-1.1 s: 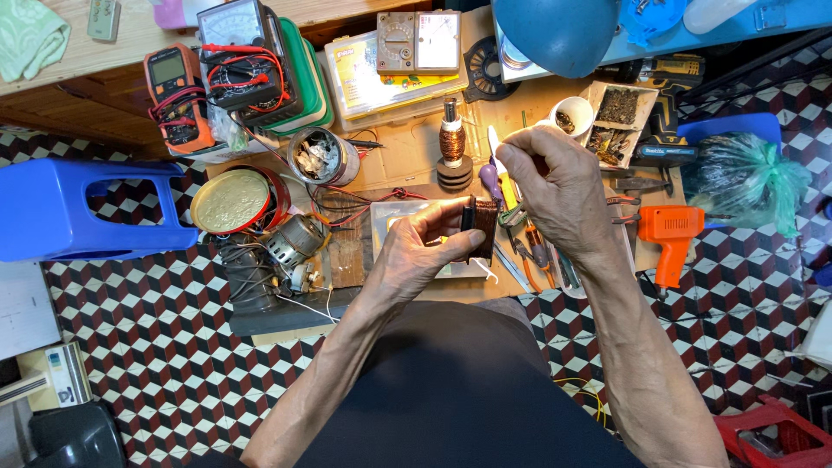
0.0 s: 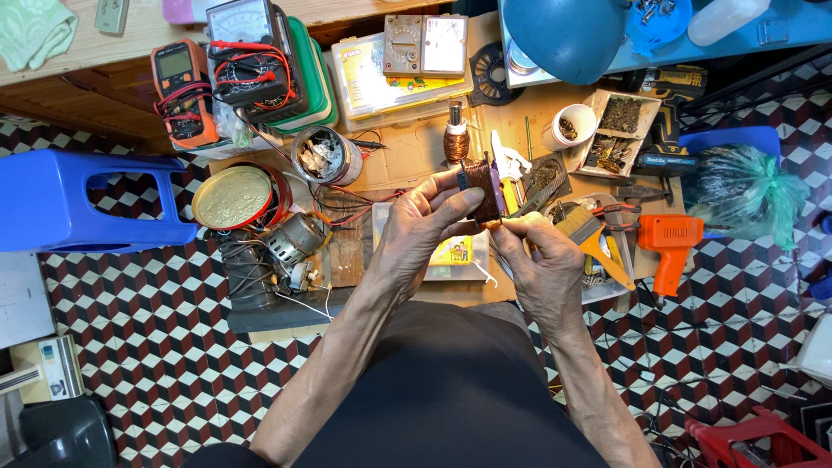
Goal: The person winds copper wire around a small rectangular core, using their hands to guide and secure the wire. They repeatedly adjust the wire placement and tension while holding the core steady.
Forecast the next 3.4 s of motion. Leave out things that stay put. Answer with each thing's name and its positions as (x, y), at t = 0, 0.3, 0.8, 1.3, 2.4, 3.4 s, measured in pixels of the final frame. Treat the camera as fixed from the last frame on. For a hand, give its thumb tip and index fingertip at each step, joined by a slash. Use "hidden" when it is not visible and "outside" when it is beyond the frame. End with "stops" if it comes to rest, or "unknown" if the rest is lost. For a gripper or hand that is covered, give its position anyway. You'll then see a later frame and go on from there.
small rectangular core wound with copper wire: (481, 191) (484, 191) (481, 192) (481, 191) (475, 226) (463, 188)
left hand: (471, 196)/(476, 174) (476, 197)/(481, 176) (474, 199)/(475, 178) (476, 199)/(472, 172) (470, 235)/(469, 199) (456, 199)/(466, 172)
right hand: (495, 230)/(495, 226) (499, 232)/(497, 225) (501, 235)/(498, 229) (500, 235)/(497, 231) (490, 166)/(489, 168) (485, 191)/(481, 193)

